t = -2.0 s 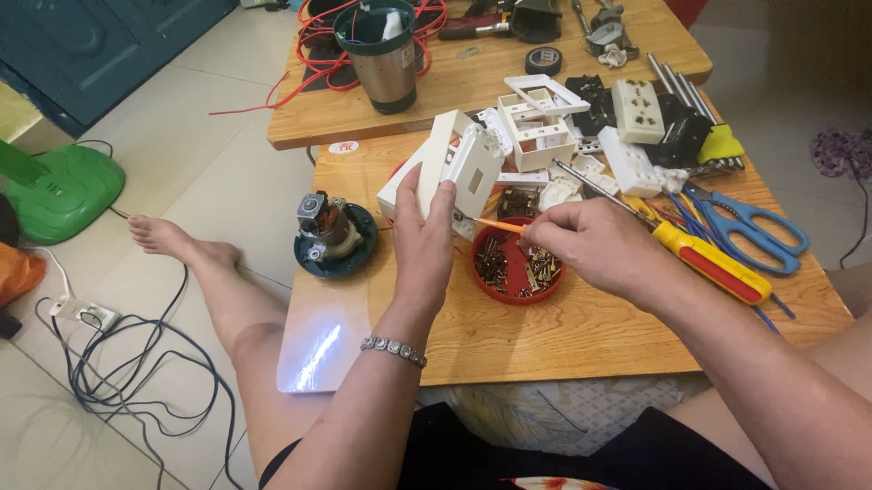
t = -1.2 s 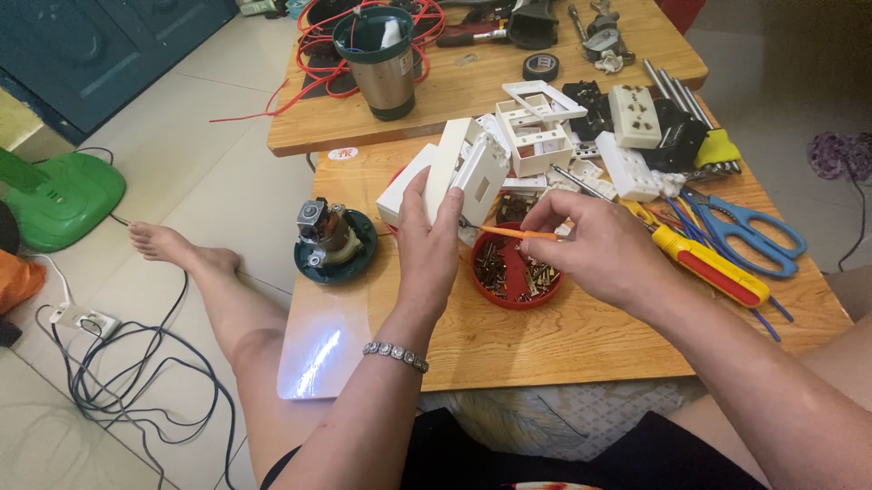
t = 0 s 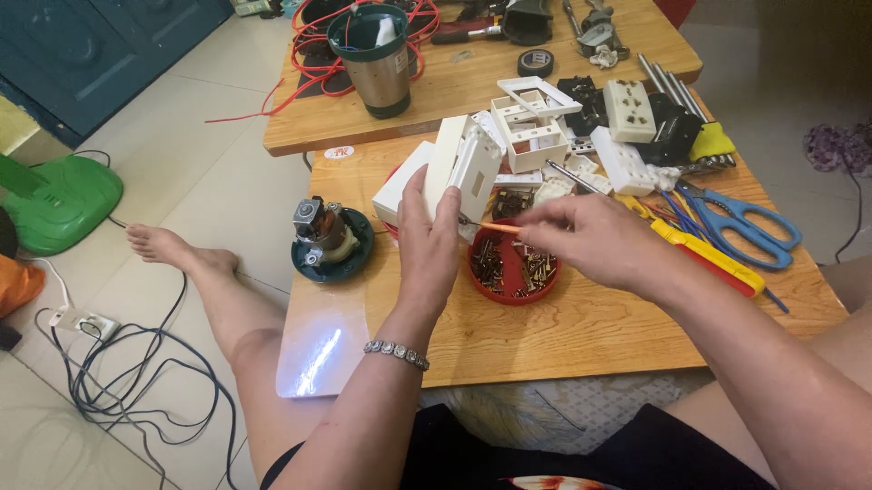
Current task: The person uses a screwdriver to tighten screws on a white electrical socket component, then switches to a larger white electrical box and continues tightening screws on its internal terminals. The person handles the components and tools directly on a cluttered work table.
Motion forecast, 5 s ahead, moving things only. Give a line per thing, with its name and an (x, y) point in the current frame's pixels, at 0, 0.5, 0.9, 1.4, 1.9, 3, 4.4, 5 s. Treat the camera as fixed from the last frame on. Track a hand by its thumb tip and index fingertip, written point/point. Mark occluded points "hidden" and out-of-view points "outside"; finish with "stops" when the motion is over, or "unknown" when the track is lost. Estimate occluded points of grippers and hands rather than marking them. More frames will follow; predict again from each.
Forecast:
thin orange screwdriver: (515, 229) (518, 230) (524, 234) (516, 233) (519, 242) (525, 247) (541, 224) (549, 218)
left hand: (450, 184)/(424, 164) (451, 188)/(426, 159) (456, 191)/(432, 161) (460, 189)/(433, 159) (465, 192)/(440, 162) (490, 205)/(463, 170) (489, 197)/(460, 156) (504, 201)/(457, 167)
right hand: (532, 233)/(523, 230) (534, 237)/(524, 236) (533, 249)/(527, 242) (528, 243)/(524, 241) (534, 244)/(530, 267) (521, 263)/(525, 252) (528, 228)/(524, 253) (517, 238)/(519, 237)

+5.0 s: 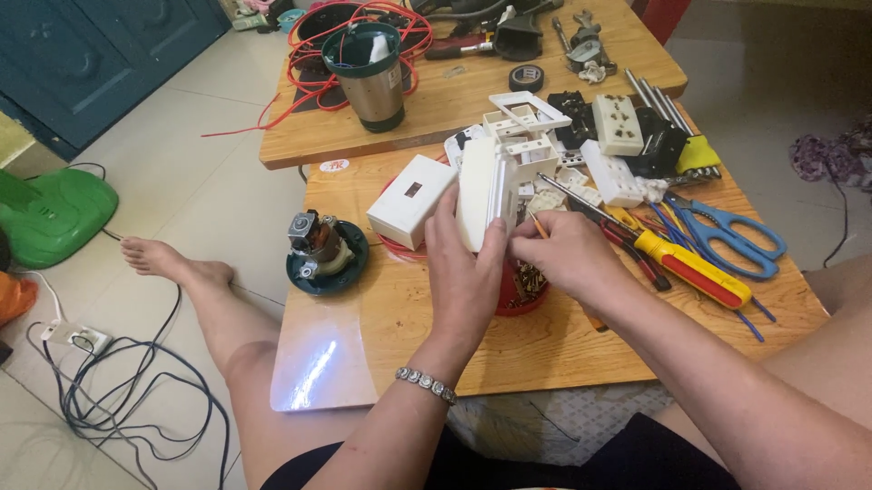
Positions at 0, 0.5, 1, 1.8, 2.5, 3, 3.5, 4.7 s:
left hand: (497, 214)/(453, 181) (498, 220)/(445, 202) (488, 222)/(442, 195) stops

